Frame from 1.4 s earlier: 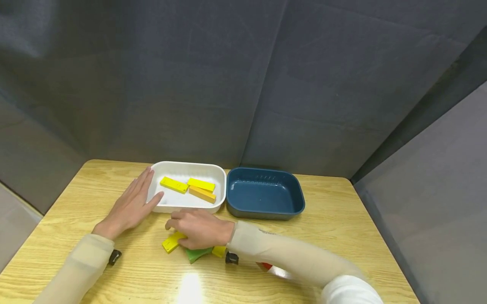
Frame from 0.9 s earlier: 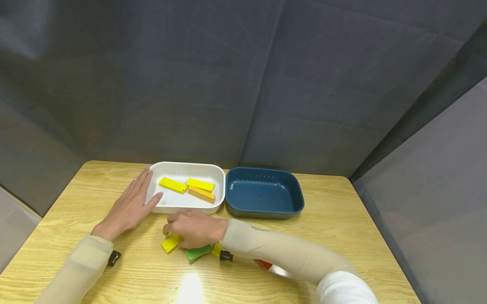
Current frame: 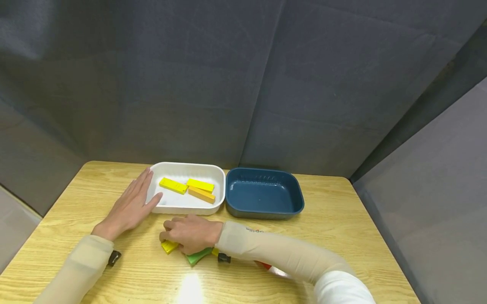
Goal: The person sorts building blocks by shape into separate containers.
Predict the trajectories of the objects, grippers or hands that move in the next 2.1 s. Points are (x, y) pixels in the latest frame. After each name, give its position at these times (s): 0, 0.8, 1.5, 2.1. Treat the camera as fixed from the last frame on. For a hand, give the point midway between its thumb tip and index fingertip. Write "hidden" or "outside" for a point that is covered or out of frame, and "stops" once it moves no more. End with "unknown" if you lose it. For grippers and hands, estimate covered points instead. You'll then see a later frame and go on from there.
yellow rectangular block: (170, 246) (166, 245) (172, 234) hidden
right hand: (182, 241) (177, 238) (183, 229) unknown

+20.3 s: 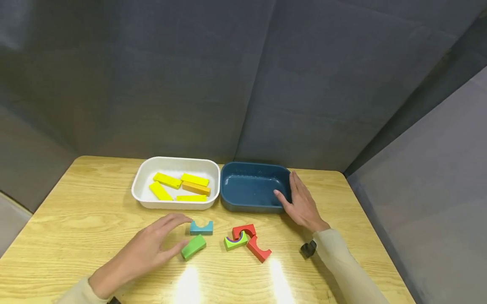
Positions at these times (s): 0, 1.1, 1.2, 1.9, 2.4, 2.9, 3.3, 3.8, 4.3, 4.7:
green arch block: (193, 247) (194, 248) (194, 247) (195, 244) (198, 236) (204, 222) (216, 209) (232, 193) (241, 180) hidden
left hand: (199, 228) (207, 243) (207, 242) (207, 239) (209, 231) (214, 218) (224, 207) (238, 190) (247, 178) unknown

